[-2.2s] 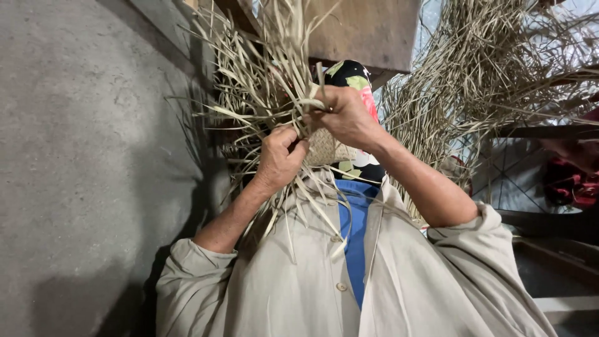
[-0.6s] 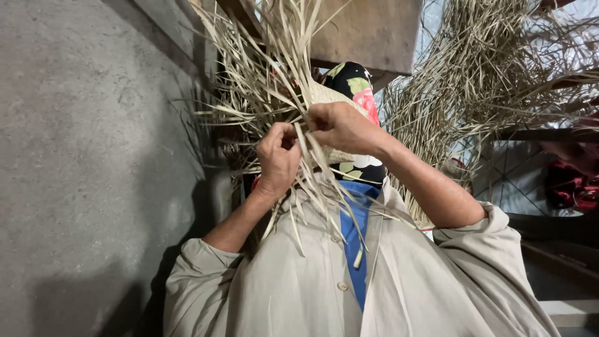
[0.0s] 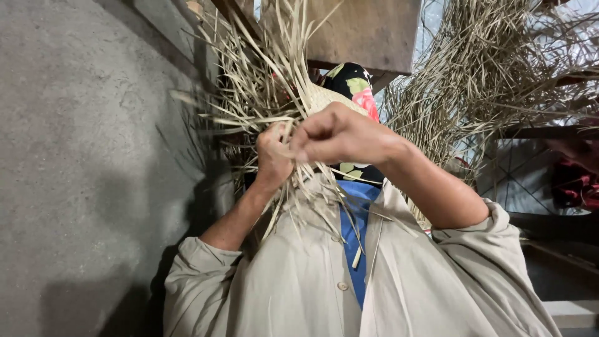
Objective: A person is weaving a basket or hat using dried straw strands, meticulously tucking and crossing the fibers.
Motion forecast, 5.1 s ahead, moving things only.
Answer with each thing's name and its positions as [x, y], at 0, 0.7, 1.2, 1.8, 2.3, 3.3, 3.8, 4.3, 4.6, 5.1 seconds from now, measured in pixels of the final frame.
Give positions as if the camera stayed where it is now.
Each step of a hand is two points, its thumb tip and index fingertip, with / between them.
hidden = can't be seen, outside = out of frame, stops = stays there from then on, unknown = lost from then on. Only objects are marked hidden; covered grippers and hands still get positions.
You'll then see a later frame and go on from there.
left hand: [312, 136]/[301, 139] [306, 139]/[288, 151] [294, 144]/[295, 143] [299, 146]/[299, 138] [297, 134]/[302, 141] [304, 146]/[302, 145] [298, 141]/[304, 143] [305, 141]/[300, 150] [307, 140]/[306, 148] [309, 147]/[300, 150]
right hand: [300, 162]/[298, 163] [305, 154]/[310, 162] [308, 153]/[313, 151] [288, 130]/[287, 129] [299, 150]/[297, 147] [313, 144]/[302, 139] [301, 141]/[302, 134] [329, 146]/[321, 139] [318, 158]/[317, 156] [311, 137]/[300, 138]

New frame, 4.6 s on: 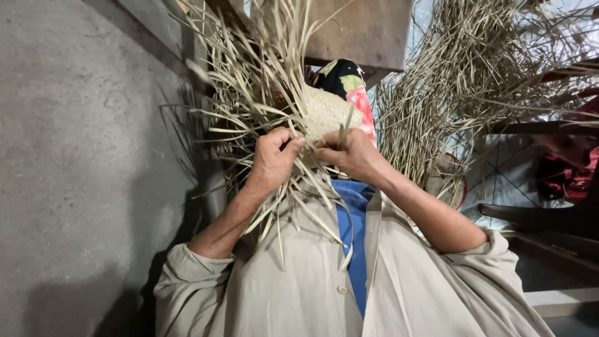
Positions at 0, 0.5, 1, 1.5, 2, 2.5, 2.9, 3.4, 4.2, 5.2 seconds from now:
partly woven straw basket: [323, 119] [321, 115] [317, 121] [320, 113] [333, 94] [329, 99] [326, 101] [328, 96] stops
left hand: [302, 140]/[300, 147] [304, 147]/[295, 151] [295, 139]/[289, 153] [297, 135]/[288, 154] [315, 108]/[302, 119] [306, 113]/[297, 116] [309, 113]/[302, 106] [272, 104]/[271, 112] [305, 124]/[296, 124] [284, 102]/[288, 124]
right hand: [313, 158]/[313, 157] [308, 138]/[296, 139] [299, 141]/[296, 131] [316, 161]/[316, 154] [313, 141]/[310, 120] [465, 241]/[359, 215] [306, 145]/[315, 160] [305, 140]/[310, 158] [301, 122]/[293, 110] [305, 140]/[304, 135]

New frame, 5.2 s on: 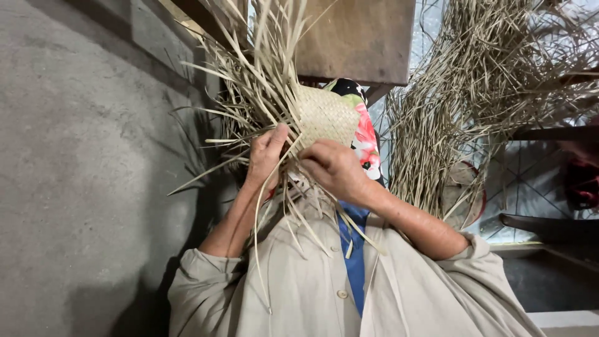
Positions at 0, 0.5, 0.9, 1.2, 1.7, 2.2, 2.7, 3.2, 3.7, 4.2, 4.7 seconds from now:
left hand: [281, 126]/[286, 145] [288, 147]/[287, 143] [289, 151]/[294, 146] [295, 139]/[295, 136] [286, 141]/[293, 144] [294, 148]/[297, 148] [295, 149]/[296, 149] [294, 152]/[291, 153] [294, 150]/[293, 159] [299, 150]/[297, 160] [303, 156]/[296, 161]
right hand: [300, 163]/[298, 158] [303, 161]/[302, 155] [285, 142]/[284, 135] [281, 134]/[283, 139] [284, 159]/[285, 153] [313, 162]/[310, 159] [309, 174]/[306, 169] [295, 155]/[285, 151] [297, 163]/[304, 157] [313, 170]/[317, 180] [305, 154]/[291, 144]

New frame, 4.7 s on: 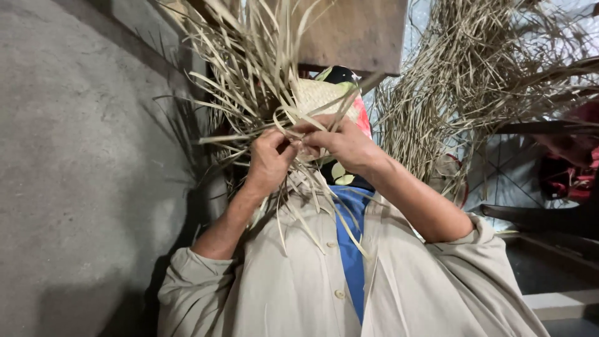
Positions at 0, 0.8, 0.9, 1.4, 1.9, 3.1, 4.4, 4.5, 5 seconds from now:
left hand: [300, 143]/[293, 149] [291, 133]/[288, 146] [288, 133]/[287, 146] [299, 127]/[285, 144] [302, 132]/[289, 136] [292, 134]/[276, 126] [283, 142]/[283, 142] [284, 146]/[286, 146] [280, 149]/[273, 153]
right hand: [305, 139]/[290, 130] [286, 132]/[291, 129] [289, 123]/[294, 124] [341, 187]/[334, 185] [297, 161]/[296, 151] [298, 131]/[294, 125] [297, 150]/[300, 151] [295, 149]/[294, 145] [279, 138]/[275, 134]

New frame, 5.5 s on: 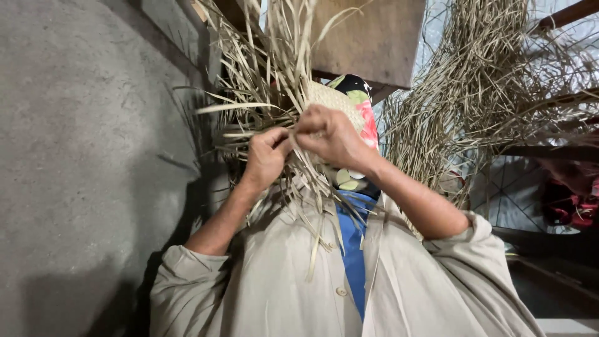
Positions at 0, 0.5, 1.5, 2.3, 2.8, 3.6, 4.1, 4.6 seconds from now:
left hand: [297, 142]/[301, 141] [306, 138]/[307, 138] [305, 143]/[306, 139] [310, 141]/[309, 143] [310, 142]/[302, 151] [304, 137]/[302, 150] [317, 136]/[309, 137] [316, 132]/[306, 133]
right hand: [295, 140]/[294, 140] [323, 162]/[314, 159] [298, 133]/[298, 127] [323, 162]/[318, 160] [316, 134]/[305, 123] [318, 156]/[327, 157] [318, 143]/[313, 132] [357, 155]/[331, 149]

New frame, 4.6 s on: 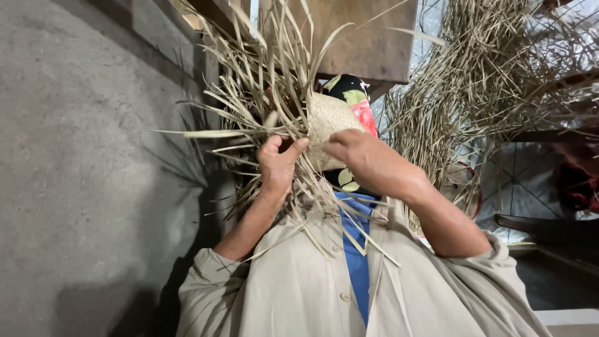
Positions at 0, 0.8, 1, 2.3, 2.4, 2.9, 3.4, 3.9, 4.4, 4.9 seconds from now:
left hand: [312, 137]/[301, 139] [301, 134]/[295, 146] [295, 132]/[292, 149] [297, 154]/[301, 151] [299, 145]/[304, 140] [307, 151]/[308, 150] [305, 157]/[305, 154] [301, 150]/[302, 155] [307, 148]/[306, 153] [309, 155]/[304, 157]
right hand: [353, 158]/[326, 154] [312, 140]/[317, 142] [308, 159]/[315, 169] [298, 138]/[291, 136] [298, 153]/[289, 153] [319, 164]/[315, 171] [312, 154]/[299, 148] [300, 155]/[303, 148] [313, 163]/[316, 163] [320, 146]/[312, 141]

